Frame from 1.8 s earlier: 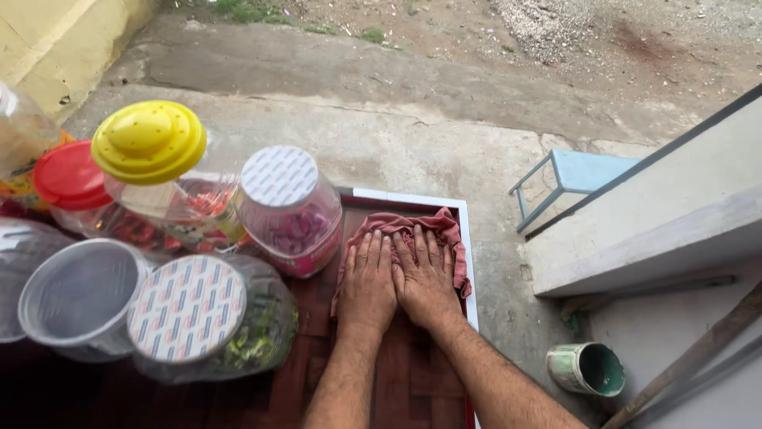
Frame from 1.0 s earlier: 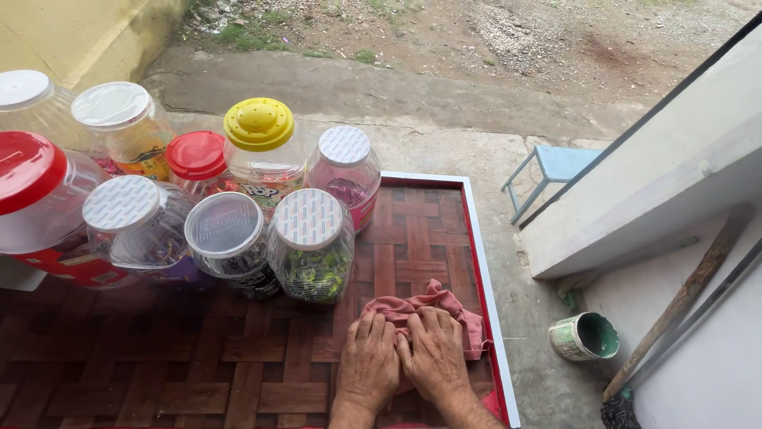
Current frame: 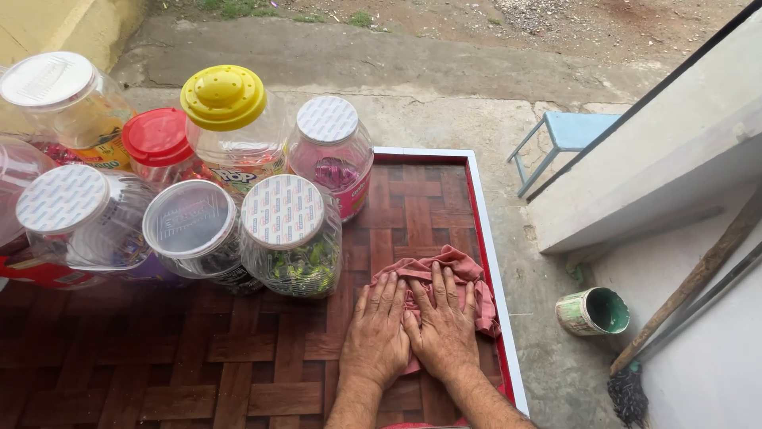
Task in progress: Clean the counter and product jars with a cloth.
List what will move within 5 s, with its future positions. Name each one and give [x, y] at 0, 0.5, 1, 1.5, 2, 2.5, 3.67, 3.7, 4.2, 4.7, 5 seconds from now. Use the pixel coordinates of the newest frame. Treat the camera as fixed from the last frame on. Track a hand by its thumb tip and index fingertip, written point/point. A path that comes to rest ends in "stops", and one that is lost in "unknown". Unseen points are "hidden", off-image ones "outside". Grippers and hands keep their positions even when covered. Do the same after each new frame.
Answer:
pink cloth: [438, 290] [444, 288] [443, 297] [381, 350] [437, 353] [438, 351] [339, 299] [342, 291] [310, 223] [323, 235] [327, 230]
white-lidded jar of green candies: [292, 237] [292, 237] [292, 237] [292, 237] [292, 237] [292, 237] [292, 237] [292, 237] [280, 245] [293, 264] [291, 261]
left hand: [403, 318]/[399, 279] [404, 316]/[401, 281] [409, 322]/[402, 284] [325, 377]/[328, 335] [402, 376]/[400, 330] [401, 376]/[404, 334] [274, 320]/[246, 276] [275, 315]/[240, 269] [313, 250]/[214, 204] [305, 241]/[257, 212] [308, 241]/[270, 198]
right hand: [406, 315]/[413, 279] [408, 313]/[415, 277] [407, 324]/[417, 290] [330, 371]/[348, 332] [401, 372]/[414, 335] [406, 362]/[422, 327] [340, 301]/[361, 273] [343, 295]/[365, 268] [314, 238]/[311, 207] [248, 284]/[231, 235] [214, 260]/[252, 201]

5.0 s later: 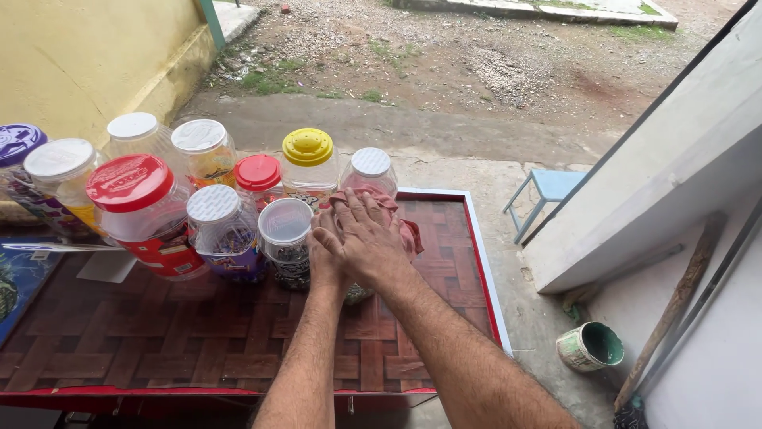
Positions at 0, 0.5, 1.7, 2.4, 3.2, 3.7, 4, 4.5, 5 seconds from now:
pink cloth: [387, 220] [384, 213] [395, 278] [407, 258] [421, 256] [401, 270] [425, 191] [409, 245] [425, 207]
white-lidded jar of green candies: [351, 253] [353, 253] [375, 254] [379, 243] [398, 242] [387, 225] [381, 229] [380, 232] [389, 226]
left hand: [368, 234]/[344, 203] [359, 231]/[346, 208] [397, 250]/[357, 212] [417, 230]/[358, 205] [420, 240]/[368, 212] [406, 213]/[351, 207] [397, 203]/[341, 210] [403, 208]/[349, 210] [396, 199]/[351, 191]
right hand: [318, 234]/[336, 202] [347, 239]/[347, 218] [414, 225]/[397, 219] [430, 226]/[397, 228] [457, 205]/[440, 213] [432, 218]/[413, 226] [423, 187]/[397, 192] [431, 212]/[404, 210] [432, 211]/[407, 220]

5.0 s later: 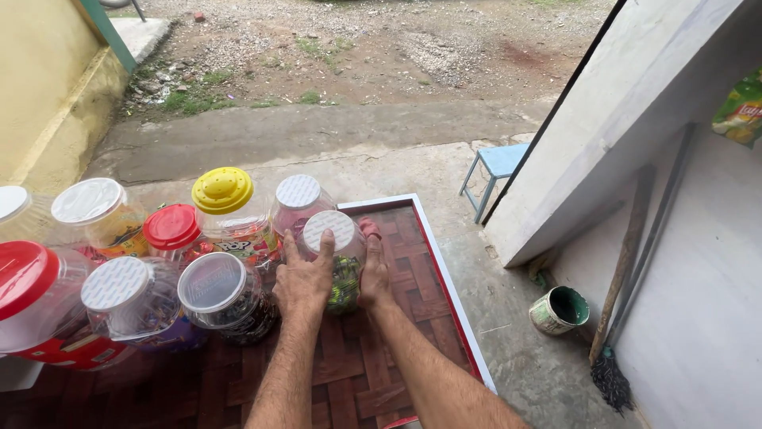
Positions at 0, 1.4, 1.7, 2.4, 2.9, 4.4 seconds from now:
pink cloth: [369, 231] [354, 213] [367, 267] [364, 259] [366, 238] [362, 194]
white-lidded jar of green candies: [335, 259] [331, 256] [333, 256] [334, 253] [334, 255] [335, 240]
left hand: [331, 235]/[284, 231] [329, 229]/[291, 238] [329, 228]/[291, 237] [330, 226]/[291, 234] [333, 227]/[293, 234] [357, 223]/[306, 223]
right hand: [376, 235]/[353, 247] [352, 215]/[357, 216] [359, 230]/[367, 232] [358, 224]/[360, 232] [365, 226]/[365, 226] [362, 204]/[349, 191]

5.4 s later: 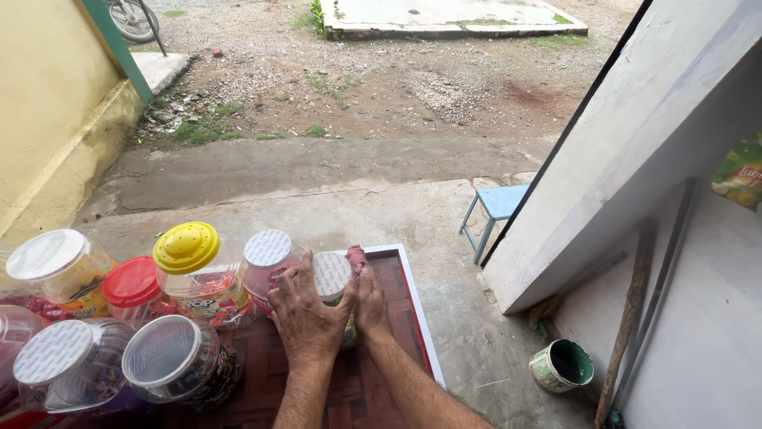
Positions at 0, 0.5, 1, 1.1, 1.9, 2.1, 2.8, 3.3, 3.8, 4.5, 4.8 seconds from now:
pink cloth: [356, 260] [361, 249] [360, 241] [360, 229] [380, 265] [379, 257] [375, 258] [370, 259] [381, 247] [356, 235] [354, 233]
white-lidded jar of green candies: [335, 296] [334, 290] [333, 284] [333, 283] [339, 271] [340, 271] [340, 267] [337, 267] [334, 268] [340, 274] [339, 274]
left hand: [359, 285]/[308, 256] [345, 272]/[305, 249] [352, 261]/[306, 250] [343, 258]/[304, 246] [353, 262]/[309, 240] [354, 258]/[306, 243] [353, 249]/[304, 244] [344, 246]/[308, 229] [349, 243]/[307, 233] [339, 268]/[307, 228] [339, 260]/[309, 227]
right hand: [368, 266]/[352, 260] [368, 262]/[357, 252] [372, 249]/[361, 242] [369, 244]/[351, 231] [371, 265]/[374, 254] [373, 263]/[374, 254] [370, 262]/[362, 257] [374, 265]/[360, 272] [359, 251]/[365, 242] [334, 245]/[335, 235] [339, 244]/[338, 234]

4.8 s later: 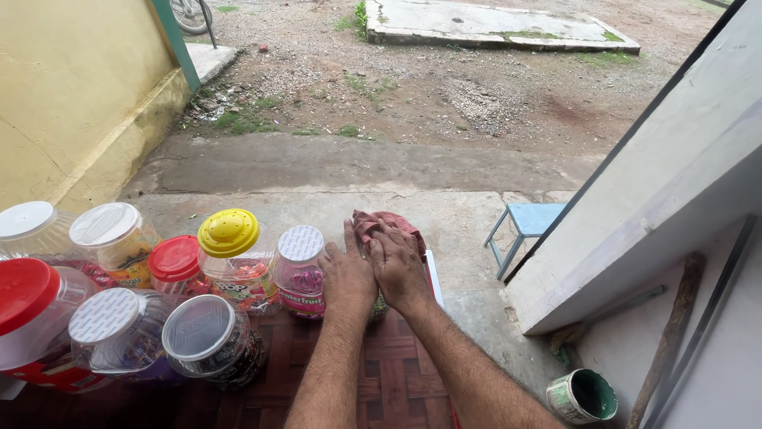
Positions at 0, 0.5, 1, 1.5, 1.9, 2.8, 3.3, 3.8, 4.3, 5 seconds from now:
pink cloth: [388, 231] [388, 228] [388, 229] [392, 230] [390, 230] [390, 229] [386, 230] [398, 236] [399, 236] [427, 260]
white-lidded jar of green candies: [369, 271] [373, 267] [371, 272] [371, 272] [371, 271] [367, 273] [362, 277] [366, 277] [370, 280] [387, 267]
left hand: [371, 257]/[344, 221] [371, 270]/[345, 223] [373, 248]/[353, 219] [370, 258]/[359, 222] [374, 259]/[353, 221] [372, 256]/[363, 222] [379, 259]/[374, 226] [375, 254]/[361, 217] [388, 270]/[363, 223] [411, 267]/[363, 228]
right hand: [374, 241]/[372, 231] [373, 242]/[374, 233] [372, 245]/[373, 233] [375, 245]/[375, 231] [376, 246]/[376, 230] [374, 244]/[377, 228] [351, 244]/[370, 228] [370, 255]/[373, 241] [378, 252]/[382, 238] [427, 264]/[412, 258]

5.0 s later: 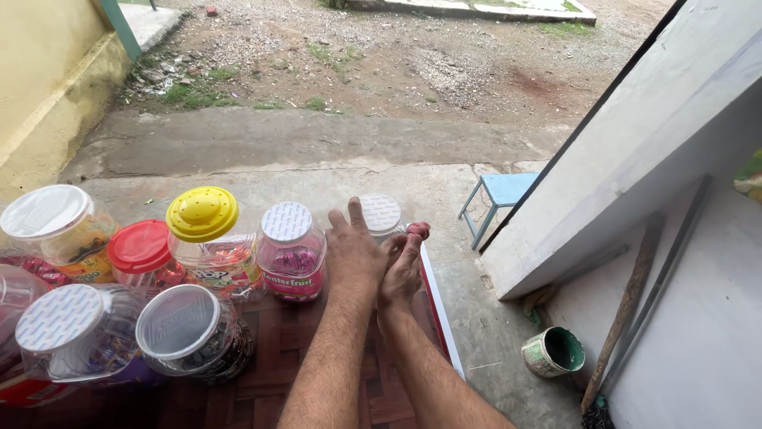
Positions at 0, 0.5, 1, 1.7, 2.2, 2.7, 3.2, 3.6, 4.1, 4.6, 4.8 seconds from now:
pink cloth: [417, 231] [409, 249] [402, 287] [405, 232] [340, 212] [307, 216] [304, 223] [291, 220] [305, 227] [285, 226] [301, 220]
white-lidded jar of green candies: [379, 241] [380, 230] [382, 227] [390, 211] [381, 230] stops
white-lidded jar with pink label: [290, 251] [290, 251] [290, 251] [290, 251] [290, 251] [289, 250] [306, 276] [311, 278] [304, 281] [309, 286] [311, 277]
left hand: [402, 240]/[350, 201] [390, 219]/[349, 209] [402, 217]/[349, 207] [389, 211]/[357, 214] [312, 220]/[280, 201] [314, 238]/[268, 217] [304, 244]/[282, 231] [307, 241]/[290, 234] [297, 253]/[284, 243] [311, 249]/[290, 238] [325, 263]/[286, 224]
right hand: [418, 235]/[399, 230] [401, 248]/[409, 239] [398, 267]/[388, 273] [391, 234]/[399, 233] [339, 223]/[342, 215] [312, 228]/[317, 200] [296, 252]/[286, 232] [291, 237]/[294, 210] [284, 263]/[284, 244] [286, 240]/[289, 216] [307, 228]/[307, 221]

